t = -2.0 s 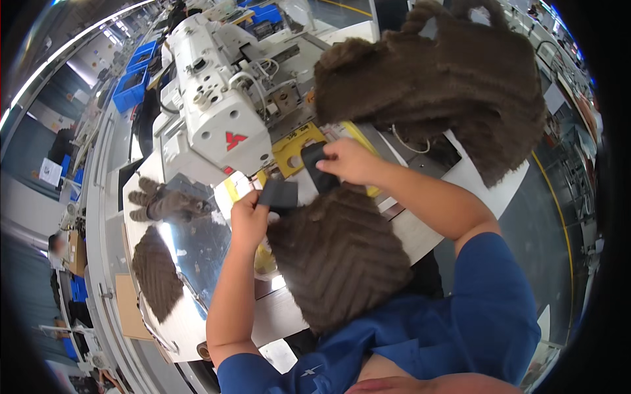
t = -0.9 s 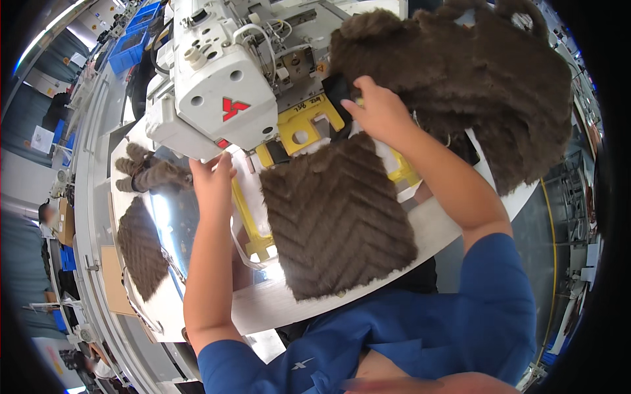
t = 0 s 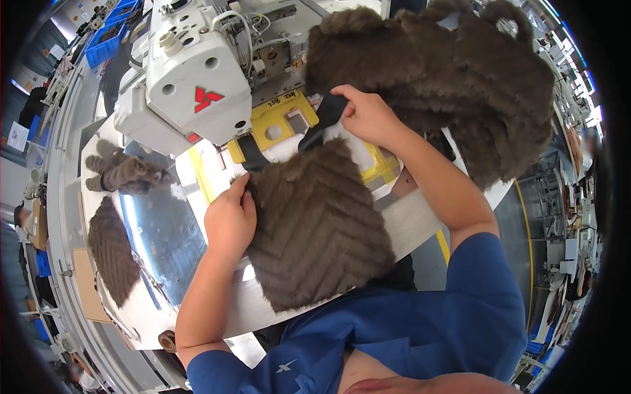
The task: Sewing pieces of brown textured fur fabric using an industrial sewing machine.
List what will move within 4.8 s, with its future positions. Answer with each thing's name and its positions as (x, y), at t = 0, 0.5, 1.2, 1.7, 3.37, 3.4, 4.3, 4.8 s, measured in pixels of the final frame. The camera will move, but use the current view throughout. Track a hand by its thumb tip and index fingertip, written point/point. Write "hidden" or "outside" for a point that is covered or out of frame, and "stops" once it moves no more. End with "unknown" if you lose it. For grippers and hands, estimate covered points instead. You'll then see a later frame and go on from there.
brown chevron fur panel with black straps: (315, 227) (315, 227) (313, 215) (311, 208) (309, 210) (309, 208) (305, 202) (301, 205)
left hand: (246, 193)/(245, 177) (250, 194)/(248, 178) (249, 189)/(244, 173) (245, 189)/(239, 172) (236, 197)/(229, 172) (235, 195)/(226, 174) (226, 174)/(220, 159) (223, 182)/(220, 171)
right hand: (341, 116)/(341, 98) (326, 93)/(323, 84) (308, 71)/(307, 62) (330, 85)/(315, 65) (344, 160)/(333, 138) (342, 157)/(331, 135) (329, 136)/(320, 108) (327, 136)/(321, 114)

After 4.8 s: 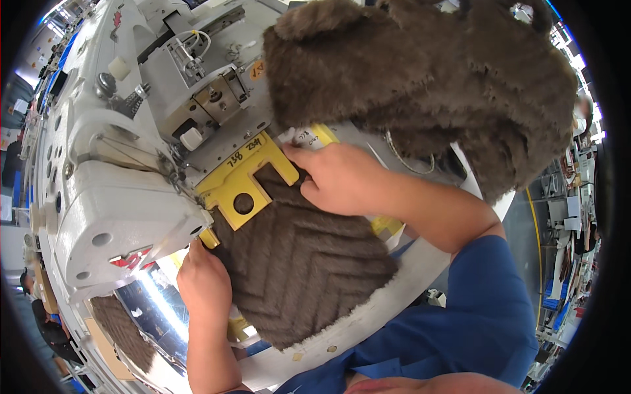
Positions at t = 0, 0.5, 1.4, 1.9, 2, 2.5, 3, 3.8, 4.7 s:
brown chevron fur panel with black straps: (296, 262) (299, 261) (279, 265) (275, 281) (277, 282) (292, 283) stops
brown fur handle strip: (101, 261) (101, 261) (101, 261) (101, 261) (101, 261) (69, 266) hidden (275, 313) (338, 287)
tied bundle of brown fur strips: (103, 255) (103, 255) (103, 255) (103, 255) (103, 255) (102, 267) (92, 283) stops
left hand: (204, 255)/(197, 241) (205, 257)/(201, 252) (217, 249)/(207, 235) (174, 246)/(169, 245) (132, 260)/(128, 254) (43, 265)/(40, 272) unknown
right hand: (311, 184)/(299, 151) (312, 186)/(299, 157) (327, 169)/(304, 140) (325, 163)/(302, 135) (324, 162)/(301, 135) (317, 157)/(295, 132) (308, 196)/(287, 162) (297, 314)/(279, 281) (294, 325)/(273, 323)

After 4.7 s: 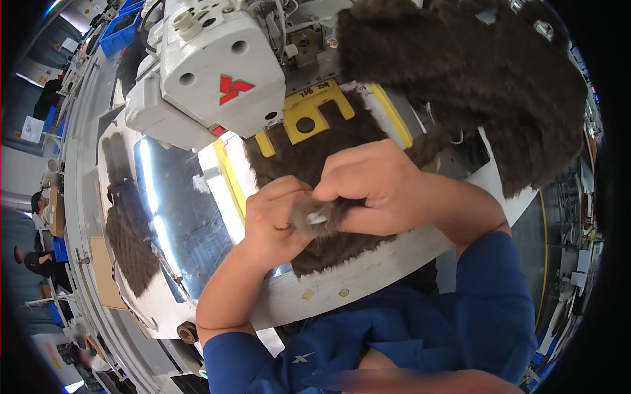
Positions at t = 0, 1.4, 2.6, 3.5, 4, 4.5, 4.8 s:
brown fur handle strip: (380, 182) (334, 201) (333, 192) (331, 199) (332, 207) (334, 199) (335, 192)
left hand: (322, 219)/(320, 204) (281, 166)/(283, 157) (271, 162)/(277, 147) (282, 177)/(283, 149) (284, 199)/(297, 151) (289, 199)/(298, 149) (297, 202)/(297, 147)
right hand: (332, 219)/(318, 202) (280, 132)/(288, 115) (304, 142)/(298, 143) (306, 144)/(296, 141) (306, 143)/(297, 141) (309, 136)/(294, 136) (309, 128)/(296, 130)

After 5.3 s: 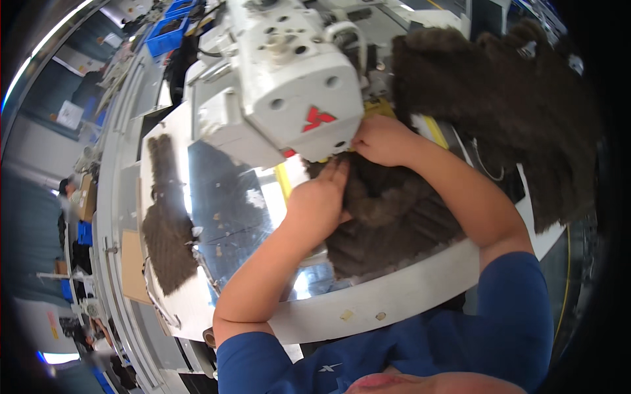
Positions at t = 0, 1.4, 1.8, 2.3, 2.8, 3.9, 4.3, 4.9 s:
brown fur handle strip: (378, 210) (377, 214) (386, 225) (394, 226) (405, 227) (364, 235) (361, 230) (359, 217)
left hand: (342, 217)/(342, 160) (339, 219)/(334, 172) (347, 224)/(342, 180) (346, 219)/(340, 181) (356, 231)/(344, 184) (364, 250)/(359, 230) (390, 242)/(375, 224) (370, 209)/(375, 187)
right hand: (360, 147)/(347, 144) (361, 171)/(349, 172) (376, 189)/(362, 183) (497, 200)/(482, 164) (527, 225)/(523, 168) (417, 247)/(414, 214) (401, 252)/(398, 211) (383, 178)/(382, 177)

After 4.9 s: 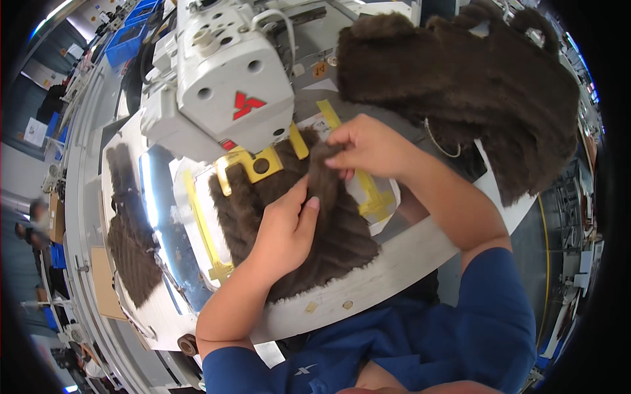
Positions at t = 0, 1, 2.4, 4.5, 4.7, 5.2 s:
brown fur handle strip: (306, 207) (294, 236) (288, 231) (307, 218) (305, 219) (297, 210)
left hand: (316, 198)/(319, 176) (279, 175)/(281, 169) (279, 172)/(281, 164) (288, 192)/(295, 158) (285, 183)/(286, 156) (278, 184)/(282, 163)
right hand: (327, 166)/(327, 165) (289, 144)/(294, 135) (306, 160)/(302, 160) (319, 129)/(304, 130) (316, 123)/(303, 121) (324, 153)/(300, 148)

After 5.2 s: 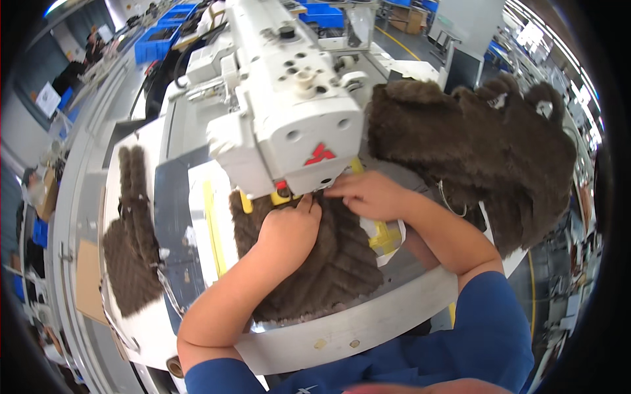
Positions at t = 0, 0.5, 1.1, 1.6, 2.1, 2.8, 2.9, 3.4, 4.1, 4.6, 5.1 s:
brown chevron fur panel with black straps: (308, 256) (308, 256) (308, 256) (308, 256) (308, 256) (361, 245) (364, 247) (440, 216) (535, 141) (533, 136) (493, 133)
brown fur handle strip: (317, 251) (308, 257) (311, 265) (318, 269) (322, 257) (375, 237) (376, 237) (428, 227) (551, 73) (545, 69) hidden
left hand: (303, 224)/(309, 205) (291, 230)/(302, 211) (298, 236)/(306, 216) (305, 247)/(317, 221) (307, 239)/(317, 216) (368, 265)/(353, 254) (368, 267)/(354, 258) (373, 279)/(380, 245) (358, 262)/(359, 237) (357, 261)/(360, 236) (223, 224)/(210, 225)
right hand: (350, 202)/(328, 193) (341, 212)/(320, 207) (341, 218)/(324, 215) (348, 220)/(332, 219) (351, 225)/(344, 198) (389, 215)/(391, 201) (391, 220)/(393, 205) (467, 186)/(464, 172) (560, 139)/(558, 144) (570, 121)/(579, 131) (516, 140)/(520, 128)

